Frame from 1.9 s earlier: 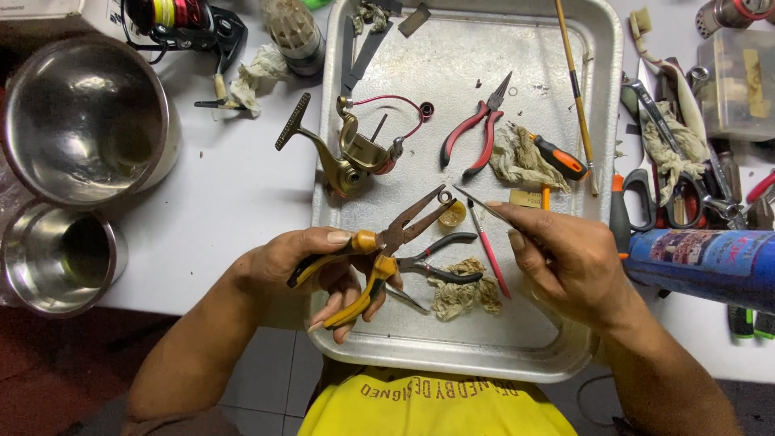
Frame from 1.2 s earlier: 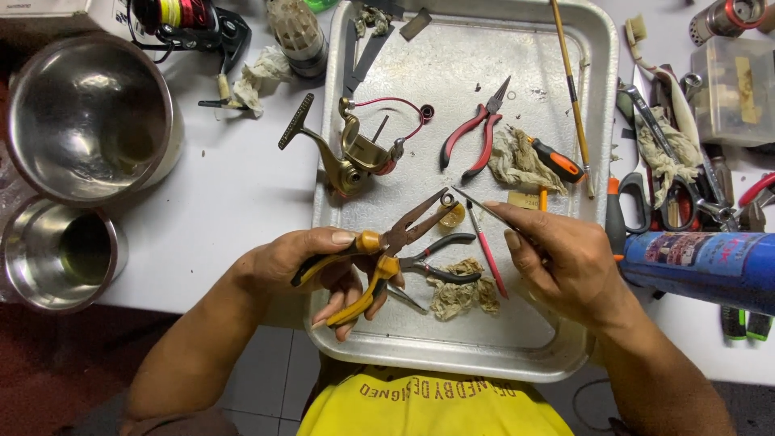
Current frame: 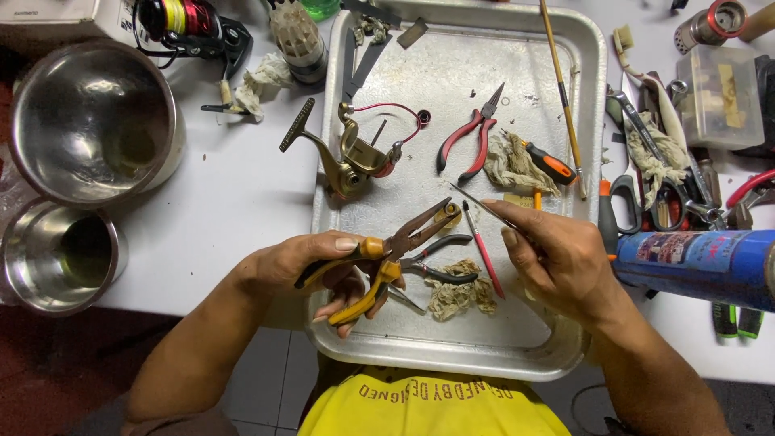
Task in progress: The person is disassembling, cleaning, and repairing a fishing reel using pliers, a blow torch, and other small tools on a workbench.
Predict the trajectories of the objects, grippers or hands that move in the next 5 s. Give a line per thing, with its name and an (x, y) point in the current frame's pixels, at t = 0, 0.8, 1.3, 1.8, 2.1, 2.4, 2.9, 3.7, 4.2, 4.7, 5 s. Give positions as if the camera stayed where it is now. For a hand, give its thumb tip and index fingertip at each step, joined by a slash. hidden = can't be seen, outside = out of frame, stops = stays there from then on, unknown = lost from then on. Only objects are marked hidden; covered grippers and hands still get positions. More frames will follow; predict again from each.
yellow-handled long-nose pliers: (386, 252) (387, 256) (388, 262) (388, 252) (388, 250) (388, 254) (388, 254) (381, 265) (388, 257) (353, 238) (345, 247)
small metal bearing ring: (452, 208) (454, 211) (464, 225) (454, 206) (451, 203) (454, 211) (455, 208) (452, 230) (458, 214) (412, 219) (398, 232)
thin screwdriver with translucent red handle: (503, 218) (505, 218) (503, 217) (502, 215) (503, 215) (503, 214) (502, 214) (506, 216) (505, 214) (500, 228) (473, 239)
left hand: (347, 243)/(404, 277) (350, 248)/(395, 274) (352, 266)/(403, 274) (355, 252)/(403, 278) (353, 242)/(410, 271) (349, 246)/(410, 281) (353, 250)/(402, 277) (338, 250)/(403, 295) (355, 254)/(408, 278) (349, 274)/(336, 216) (338, 280)/(330, 228)
right hand: (509, 224)/(484, 198) (510, 224)/(487, 196) (506, 224)/(482, 197) (507, 225)/(485, 198) (506, 220)/(485, 195) (508, 219)/(486, 194) (505, 220)/(483, 195) (512, 221)/(488, 196) (513, 223)/(491, 196) (510, 247)/(507, 222) (496, 259)/(470, 240)

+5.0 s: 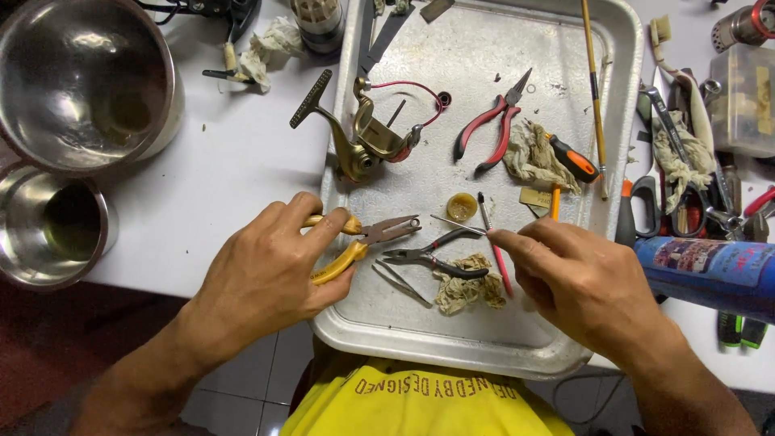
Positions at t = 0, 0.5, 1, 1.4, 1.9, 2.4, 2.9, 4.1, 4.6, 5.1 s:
thin screwdriver with translucent red handle: (495, 235) (466, 243) (464, 251) (463, 253) (456, 258) (453, 255) (455, 256) (471, 251) (504, 244) (505, 240)
left hand: (348, 270)/(343, 215) (348, 269)/(340, 214) (345, 272)/(338, 213) (343, 273)/(340, 219) (345, 276)/(339, 220) (342, 274)/(334, 216) (343, 276)/(338, 214) (340, 275)/(335, 216) (329, 277)/(328, 223) (338, 271)/(337, 212)
right hand: (518, 258)/(493, 236) (490, 261)/(457, 236) (479, 266)/(453, 242) (480, 269)/(451, 244) (467, 269)/(446, 246) (466, 269)/(444, 242) (482, 269)/(443, 243) (493, 271)/(459, 242) (516, 264)/(501, 236) (510, 265)/(499, 233)

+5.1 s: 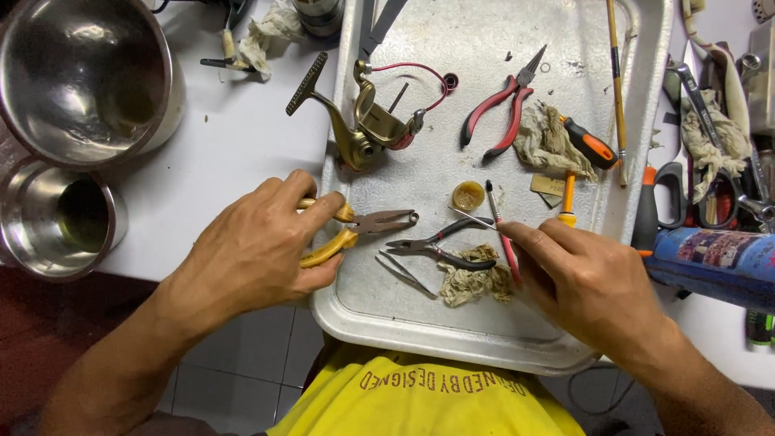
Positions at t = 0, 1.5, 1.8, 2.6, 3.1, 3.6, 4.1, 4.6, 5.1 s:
yellow-handled long-nose pliers: (350, 225) (369, 264) (369, 279) (368, 293) (371, 293) (365, 297) (363, 303) stops
small metal bearing ring: (414, 217) (433, 203) (433, 222) (439, 244) (441, 240) (436, 250) (439, 260) (442, 263) (444, 269)
thin screwdriver with translucent red handle: (510, 231) (527, 236) (515, 246) (519, 260) (519, 257) (517, 261) (519, 272) (519, 281) (517, 287)
left hand: (337, 263)/(335, 203) (334, 256)/(398, 288) (333, 271)/(395, 308) (332, 282)/(391, 319) (341, 280)/(395, 323) (329, 281)/(390, 325) (327, 289)/(387, 329) (334, 293)/(385, 329) (334, 299)/(388, 333)
right hand: (515, 258)/(503, 224) (547, 256)/(525, 224) (537, 261)/(512, 231) (540, 271)/(513, 243) (540, 269)/(513, 243) (537, 275)/(509, 249) (545, 279)/(510, 258) (546, 284)/(507, 266) (549, 291)/(505, 274)

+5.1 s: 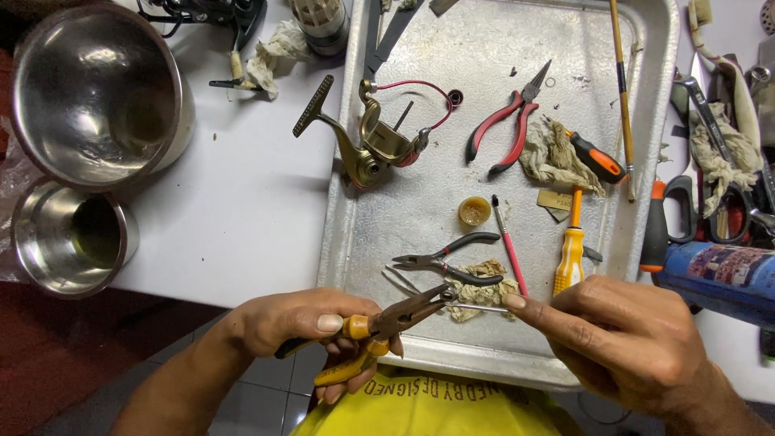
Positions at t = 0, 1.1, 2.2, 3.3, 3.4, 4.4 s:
yellow-handled long-nose pliers: (371, 332) (377, 331) (379, 331) (379, 320) stops
small metal bearing ring: (449, 293) (451, 289) (452, 289) (444, 271) stops
thin screwdriver with translucent red handle: (523, 312) (523, 319) (524, 318) (522, 296) stops
right hand: (556, 317)/(511, 299) (554, 346)/(516, 311) (558, 345)/(517, 308) (555, 316)/(523, 288) stops

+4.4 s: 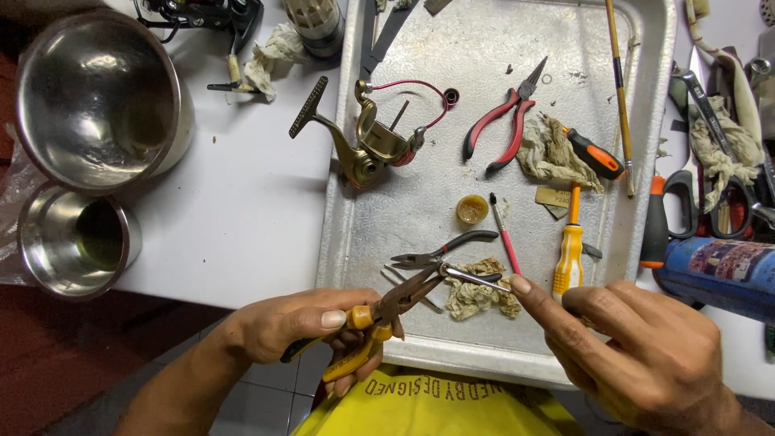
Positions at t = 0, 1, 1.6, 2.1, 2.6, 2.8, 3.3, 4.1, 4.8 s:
yellow-handled long-nose pliers: (377, 317) (414, 242) (428, 252) (427, 247) (427, 248) (427, 249) (427, 247) (428, 239) (429, 238)
small metal bearing ring: (442, 269) (496, 173) (517, 208) (513, 196) (511, 198) (511, 199) (511, 197) (508, 185) (508, 184)
thin screwdriver with translucent red handle: (517, 293) (561, 196) (566, 198) (567, 203) (565, 203) (565, 203) (566, 203) (569, 210) (565, 219)
left hand: (344, 319)/(383, 343) (380, 249)/(430, 269) (395, 250)/(447, 275) (385, 246)/(442, 272) (384, 245)/(442, 270) (385, 246)/(443, 271) (385, 247)/(443, 271) (388, 243)/(444, 259) (389, 241)/(444, 257)
right hand: (547, 310)/(514, 282) (567, 218)/(555, 179) (565, 215)/(559, 178) (568, 211)/(553, 182) stops

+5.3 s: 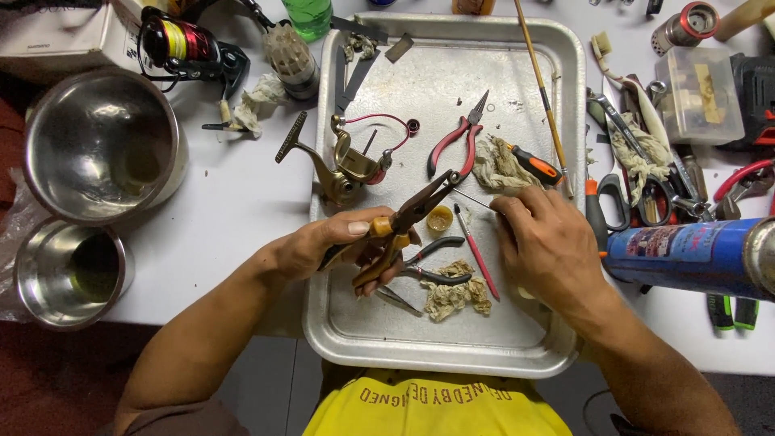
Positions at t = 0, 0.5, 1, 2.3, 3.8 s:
small metal bearing ring: (454, 178) (453, 176) (453, 175) (461, 197) (479, 223)
thin screwdriver with translucent red handle: (506, 214) (509, 196) stops
left hand: (360, 230)/(409, 248) (361, 230)/(407, 247) (367, 228)/(398, 248) (363, 242)/(412, 248) (393, 256)/(403, 200)
right hand: (498, 214)/(493, 203) (485, 268)/(483, 257) outside (500, 229)/(495, 208) (507, 209)/(499, 191)

